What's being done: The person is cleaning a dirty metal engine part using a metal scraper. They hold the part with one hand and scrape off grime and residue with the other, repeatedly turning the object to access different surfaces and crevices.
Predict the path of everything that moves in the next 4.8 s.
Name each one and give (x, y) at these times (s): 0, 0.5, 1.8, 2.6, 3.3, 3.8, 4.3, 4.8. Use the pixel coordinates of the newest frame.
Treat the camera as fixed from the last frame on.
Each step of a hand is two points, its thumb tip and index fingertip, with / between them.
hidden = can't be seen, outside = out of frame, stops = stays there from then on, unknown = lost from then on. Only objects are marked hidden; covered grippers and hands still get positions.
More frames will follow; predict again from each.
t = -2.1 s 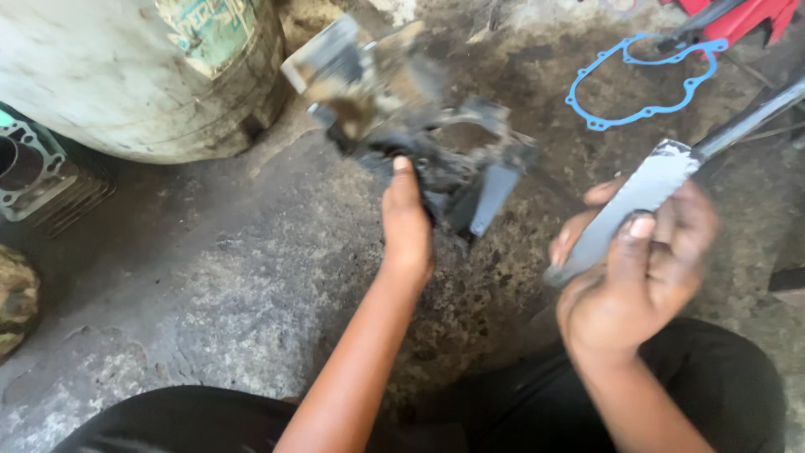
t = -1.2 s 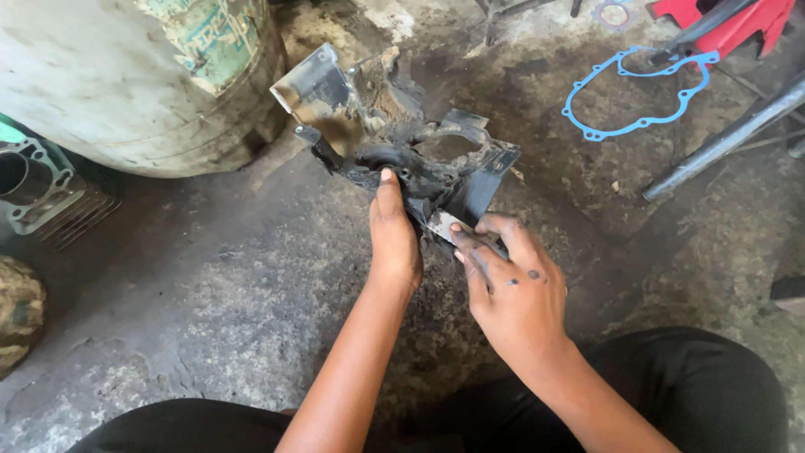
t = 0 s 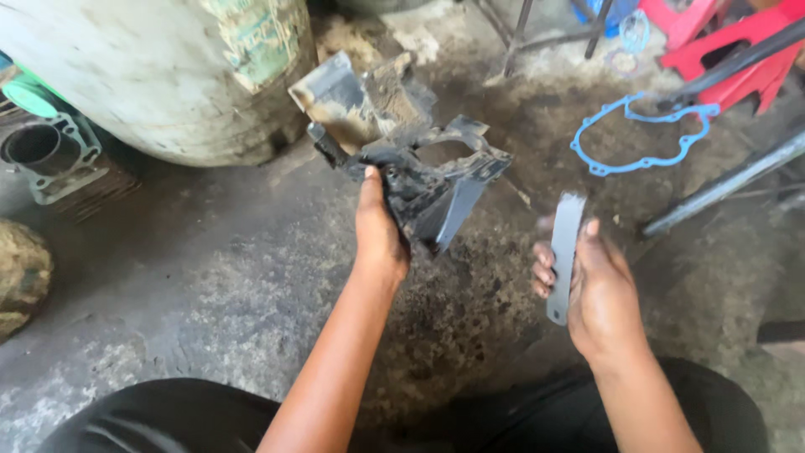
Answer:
dirty black engine cover: (402, 148) (408, 149) outside (422, 216) (438, 203) (459, 214) (466, 213) (460, 207)
flat metal scraper blade: (563, 258) (535, 331) (516, 307) (548, 303) (530, 267) (490, 285) (486, 278) (500, 270)
left hand: (371, 168)/(403, 164) (367, 168)/(404, 161) outside (389, 236)/(422, 242) (438, 222)/(445, 228) (421, 221)/(465, 223) (435, 224)/(473, 228) (452, 222)/(457, 245)
right hand: (592, 226)/(548, 229) (513, 293)/(504, 285) (517, 323)/(523, 312) (535, 308)/(541, 277) (527, 277)/(532, 253) (491, 299)/(494, 277) (487, 295)/(490, 272) (499, 287)/(501, 263)

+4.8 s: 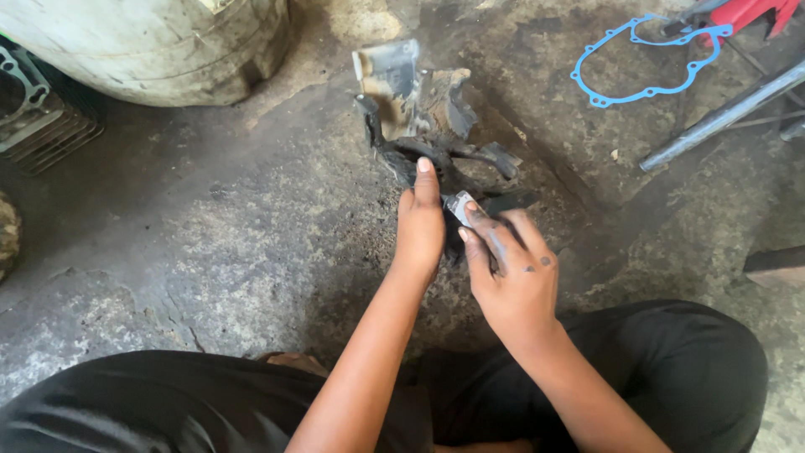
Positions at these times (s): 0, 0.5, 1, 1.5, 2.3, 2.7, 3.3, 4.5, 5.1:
dirty black engine cover: (434, 148) (493, 168) (433, 148) (431, 149) (430, 140) (436, 131) (431, 147) (434, 142) (423, 128)
flat metal scraper blade: (468, 214) (586, 197) (626, 162) (620, 171) (581, 190) (577, 209) (547, 213) (468, 243) (506, 207)
left hand: (423, 165)/(432, 190) (471, 183)/(473, 230) (391, 153)/(432, 155) (396, 155)/(430, 158) (400, 159)/(419, 169) (413, 164)/(423, 173) (396, 167)/(422, 172) (365, 158)/(415, 147) (395, 164)/(411, 166)
right hand: (467, 232)/(469, 206) (583, 203)/(603, 190) (617, 181)/(635, 137) (604, 184)/(627, 178) (588, 188)/(591, 191) (560, 200)/(578, 232) (534, 226)/(549, 187) (465, 262)/(477, 235) (503, 231)/(514, 208)

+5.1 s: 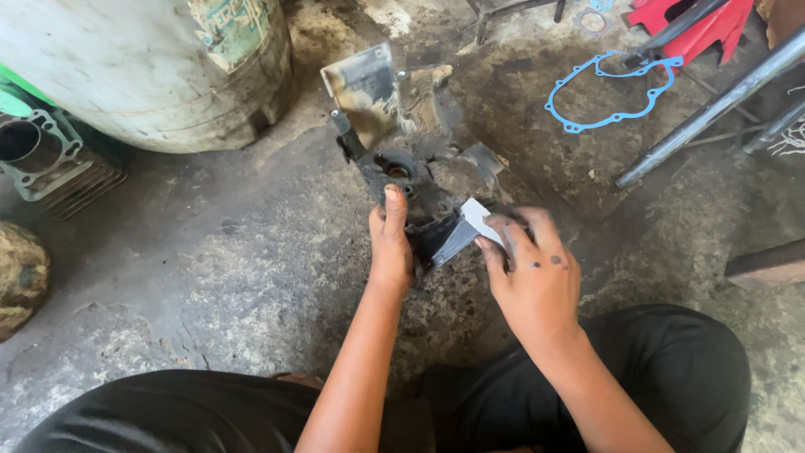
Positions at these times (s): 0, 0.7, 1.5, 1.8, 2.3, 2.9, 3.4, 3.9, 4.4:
dirty black engine cover: (413, 161) (467, 172) (476, 173) (477, 173) (475, 173) (483, 172) (492, 189) (493, 181) (482, 175)
flat metal scraper blade: (484, 223) (514, 234) (499, 251) (495, 252) (482, 248) (503, 239) (513, 260) (494, 258) (475, 249)
left hand: (389, 193)/(405, 195) (434, 215)/(439, 225) (425, 204)/(427, 234) (431, 204)/(429, 236) (437, 206)/(440, 234) (435, 205)/(431, 238) (439, 199)/(454, 238) (435, 195)/(451, 238) (438, 195)/(457, 233)
right hand: (483, 244)/(491, 223) (493, 254)/(472, 230) (484, 268)/(472, 243) (480, 269)/(471, 243) (484, 264)/(475, 236) (505, 256)/(501, 225) (494, 277)/(480, 255) (473, 270)/(462, 243) (469, 264)/(464, 235)

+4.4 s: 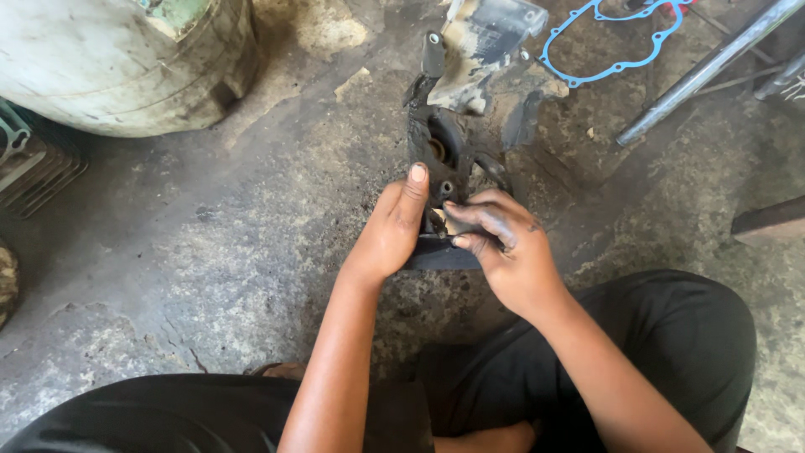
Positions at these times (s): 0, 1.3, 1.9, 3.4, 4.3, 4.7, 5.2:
dirty black engine cover: (468, 138) (389, 139) (380, 142) (496, 155) (482, 155) (444, 150) (469, 169)
flat metal scraper blade: (463, 224) (482, 227) (492, 224) (470, 238) (451, 228) (461, 220) (486, 253)
left hand: (417, 166)/(444, 206) (351, 150)/(374, 185) (339, 149)/(362, 189) (426, 176)/(446, 209) (424, 173)/(449, 210) (390, 167)/(421, 197) (421, 187)/(416, 226)
right hand: (457, 240)/(450, 209) (499, 243)/(489, 217) (497, 236)/(508, 221) (472, 265)/(434, 237) (460, 245)/(430, 217) (465, 243)/(458, 212) (437, 269)/(424, 239)

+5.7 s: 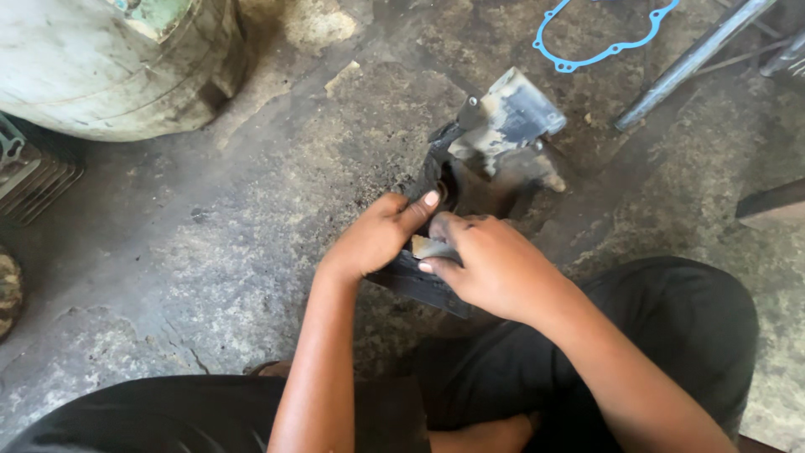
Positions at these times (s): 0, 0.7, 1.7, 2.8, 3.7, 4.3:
dirty black engine cover: (478, 182) (477, 165) (457, 167) (407, 121) (391, 129) (340, 126)
flat metal scraper blade: (436, 249) (436, 245) (430, 243) (493, 226) (554, 251) (475, 214)
left hand: (436, 195)/(416, 235) (422, 190)/(421, 229) (412, 186)/(404, 222) (330, 151)/(369, 159) (320, 148)/(359, 158) (340, 154)/(341, 192)
right hand: (425, 266)/(440, 244) (427, 262)/(433, 234) (419, 257)/(427, 228) (494, 234)/(497, 231) (460, 240)/(496, 238) (470, 220)/(494, 226)

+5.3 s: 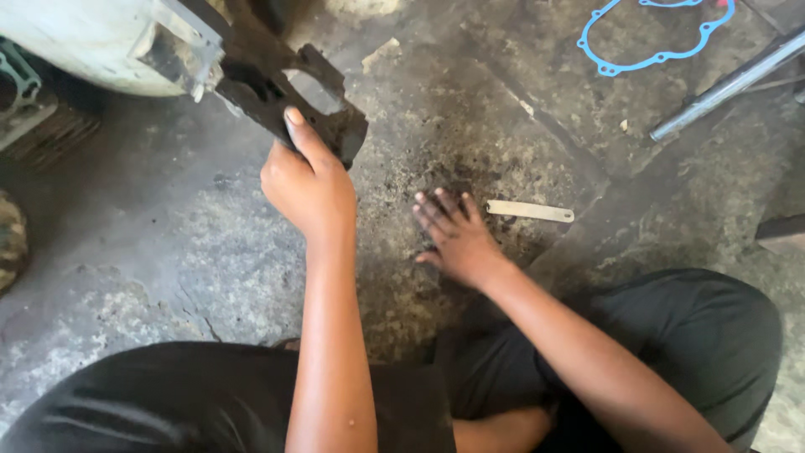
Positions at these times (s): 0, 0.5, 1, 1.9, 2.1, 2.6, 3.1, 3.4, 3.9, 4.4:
dirty black engine cover: (258, 76) (266, 87) (260, 97) (228, 91) (217, 87) (219, 87) (213, 90) (226, 89) (222, 88) (230, 89)
left hand: (293, 110)/(312, 140) (285, 114)/(305, 136) (283, 116)/(306, 141) (259, 121)/(289, 145) (255, 122)/(287, 148) (256, 123)/(290, 153) (250, 127)/(281, 147) (264, 127)/(295, 159) (259, 129)/(290, 157) (266, 125)/(291, 150)
right hand: (420, 263)/(412, 211) (461, 260)/(438, 207) (473, 297)/(443, 265) (459, 254)/(449, 197) (365, 320)/(347, 281) (454, 283)/(427, 231) (458, 204)/(451, 135) (498, 244)/(471, 181) (472, 267)/(440, 215) (444, 307)/(403, 256)

